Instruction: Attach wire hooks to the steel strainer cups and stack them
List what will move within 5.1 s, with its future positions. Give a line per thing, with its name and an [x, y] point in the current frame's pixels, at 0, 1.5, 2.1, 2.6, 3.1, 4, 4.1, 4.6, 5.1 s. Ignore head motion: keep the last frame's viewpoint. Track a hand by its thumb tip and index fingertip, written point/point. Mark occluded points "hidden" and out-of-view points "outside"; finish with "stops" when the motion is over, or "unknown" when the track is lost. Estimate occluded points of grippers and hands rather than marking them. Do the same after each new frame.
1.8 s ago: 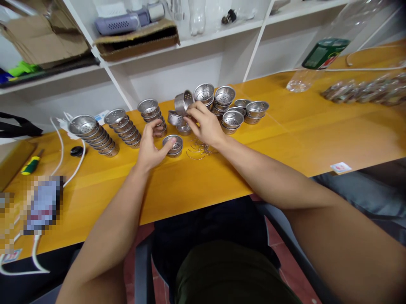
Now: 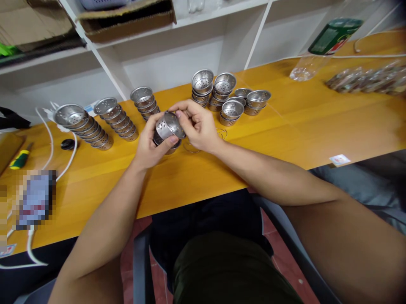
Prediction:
steel strainer cup: [171, 126] [164, 124] [167, 130] [167, 132] [167, 134] [168, 135] [168, 135] [168, 135] [167, 131]
steel strainer cup: [160, 135] [148, 133] [146, 143] [153, 140] [154, 142] [155, 143] [155, 143] [155, 142] [141, 129]
left hand: [177, 143]/[169, 116] [168, 140]/[156, 117] [164, 150]/[159, 128] [172, 148]/[164, 129] [173, 149]/[167, 131] [174, 150]/[168, 134] [174, 150]/[169, 134] [174, 150]/[168, 136] [162, 143]/[140, 105]
right hand: [174, 112]/[166, 112] [170, 138]/[164, 111] [164, 138]/[164, 125] [169, 147]/[163, 125] [169, 147]/[163, 126] [168, 147]/[162, 129] [168, 146]/[162, 129] [168, 146]/[163, 130] [166, 136]/[162, 116]

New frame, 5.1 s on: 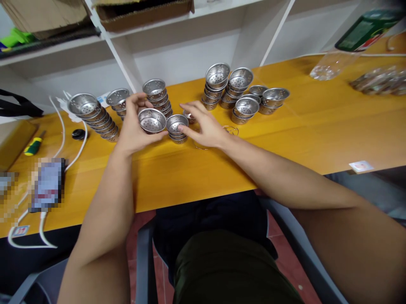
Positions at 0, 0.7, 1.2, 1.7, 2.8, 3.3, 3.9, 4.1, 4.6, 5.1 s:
steel strainer cup: [152, 121] [173, 125] [165, 110] [175, 117] stops
steel strainer cup: [190, 114] [190, 114] [190, 114] [190, 114] hidden [193, 113] [188, 103] [177, 117] [178, 118] [171, 116]
left hand: [172, 136]/[151, 97] [187, 142]/[179, 112] [177, 129]/[159, 98] [179, 132]/[171, 107] [177, 130]/[175, 109] [163, 119]/[162, 104] [180, 131]/[171, 95] [181, 134]/[174, 98] [183, 136]/[175, 100] [175, 139]/[167, 101]
right hand: [177, 130]/[173, 109] [177, 141]/[179, 137] [191, 118]/[203, 123] [183, 124]/[178, 108] [180, 126]/[176, 115] [194, 121]/[191, 117] [185, 119]/[186, 112] [180, 135]/[181, 130] [190, 128]/[191, 128] [196, 116]/[195, 121]

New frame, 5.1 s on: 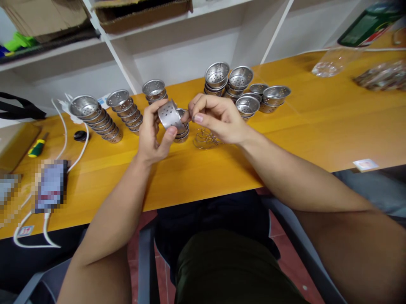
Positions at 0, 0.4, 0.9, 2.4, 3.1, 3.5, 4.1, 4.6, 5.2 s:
steel strainer cup: [170, 117] [161, 110] [175, 112] [184, 103] [180, 90] stops
stack of steel strainer cups: [181, 133] [181, 133] [181, 133] [185, 117] [181, 105] stops
steel strainer cup: [217, 73] [217, 73] [217, 73] [217, 73] [217, 73] [213, 74] [214, 63] [180, 127] [176, 129]
steel strainer cup: hidden hidden hidden hidden hidden hidden [213, 73] [181, 138] [174, 139]
left hand: [175, 139]/[166, 102] [172, 127]/[151, 96] [178, 129]/[166, 101] [175, 123]/[169, 109] [178, 127]/[175, 123] [180, 130]/[177, 126] [181, 131]/[177, 126] [181, 141]/[180, 117] [180, 142]/[180, 129]
right hand: [195, 117]/[194, 121] [197, 122]/[203, 124] [184, 121]/[177, 105] [179, 123]/[184, 91] [190, 80]/[198, 44] [213, 96]/[212, 67] [210, 85]/[209, 54] [180, 145]/[161, 121] [190, 137]/[189, 138]

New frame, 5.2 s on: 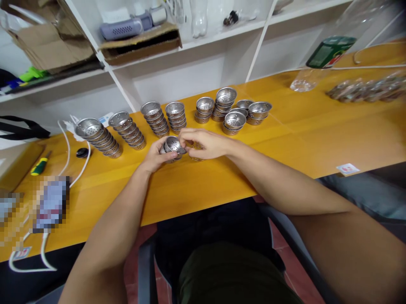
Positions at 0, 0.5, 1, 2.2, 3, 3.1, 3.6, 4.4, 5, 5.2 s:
steel strainer cup: [173, 145] [173, 143] [174, 141] [173, 105] stops
steel strainer cup: [171, 153] [171, 152] [172, 150] [172, 142] [171, 143] [171, 142] [171, 143] [156, 133] [157, 132] [151, 129]
steel strainer cup: [204, 105] [204, 105] [204, 105] [204, 105] [202, 105] [201, 104] [194, 117] [175, 153] [172, 153] [169, 156]
short stack of steel strainer cups: [203, 115] [203, 115] [203, 115] [203, 115] [201, 115] [201, 115] [193, 128] [170, 163] [171, 164] [167, 163]
left hand: [177, 155]/[177, 143] [177, 153]/[178, 142] [176, 145]/[171, 138] [183, 147]/[174, 134] [182, 148]/[173, 134] [182, 149]/[173, 134] [183, 150]/[174, 134] [166, 140]/[153, 126] [166, 138]/[154, 127] [161, 134]/[148, 125]
right hand: [186, 150]/[185, 151] [179, 151]/[187, 149] [189, 130]/[206, 132] [174, 112]/[174, 101] [204, 121]/[199, 101] [200, 120]/[203, 105] unknown

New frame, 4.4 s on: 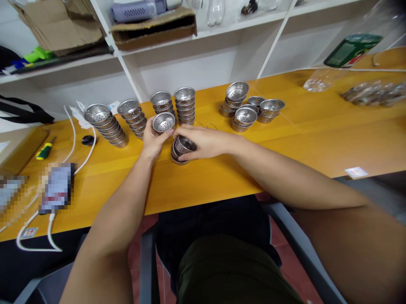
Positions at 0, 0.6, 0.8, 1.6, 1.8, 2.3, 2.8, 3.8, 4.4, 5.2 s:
steel strainer cup: [164, 124] [165, 123] [158, 120] [172, 126] [174, 126] [174, 126] [175, 126] [172, 125] [160, 116] [184, 119]
left hand: [173, 132]/[160, 117] [173, 130]/[161, 118] [169, 125]/[156, 116] [186, 141]/[171, 115] [187, 145]/[174, 115] [186, 145]/[173, 116] [185, 147]/[174, 117] [182, 144]/[166, 112] [171, 128]/[151, 106] [186, 140]/[172, 110]
right hand: [181, 157]/[173, 140] [175, 156]/[169, 140] [170, 161]/[163, 141] [180, 138]/[172, 138] [174, 138]/[174, 134] [175, 137]/[179, 133] [173, 139]/[179, 133] [190, 119]/[191, 121] [200, 125]/[197, 125] [182, 136]/[178, 102]

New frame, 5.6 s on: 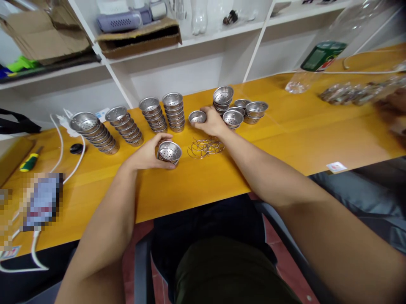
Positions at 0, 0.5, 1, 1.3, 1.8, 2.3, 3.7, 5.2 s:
steel strainer cup: [169, 152] [163, 138] [165, 137] [167, 137] [163, 134] [166, 131] [195, 113] [195, 114]
steel strainer cup: hidden [170, 156] [170, 156] [170, 156] [170, 156] [170, 156] [167, 140] [172, 136]
left hand: [174, 168]/[172, 139] [173, 150]/[167, 128] [173, 148]/[168, 128] [178, 149]/[168, 128] [176, 144]/[161, 122] [175, 145]/[160, 119] [178, 151]/[165, 125] [178, 145]/[172, 124]
right hand: [191, 123]/[195, 111] [190, 114]/[185, 107] [171, 147]/[174, 146] [168, 148]/[177, 143] [183, 119]/[193, 125] [191, 132]/[193, 127] [189, 120]/[198, 110] [166, 137]/[182, 136]

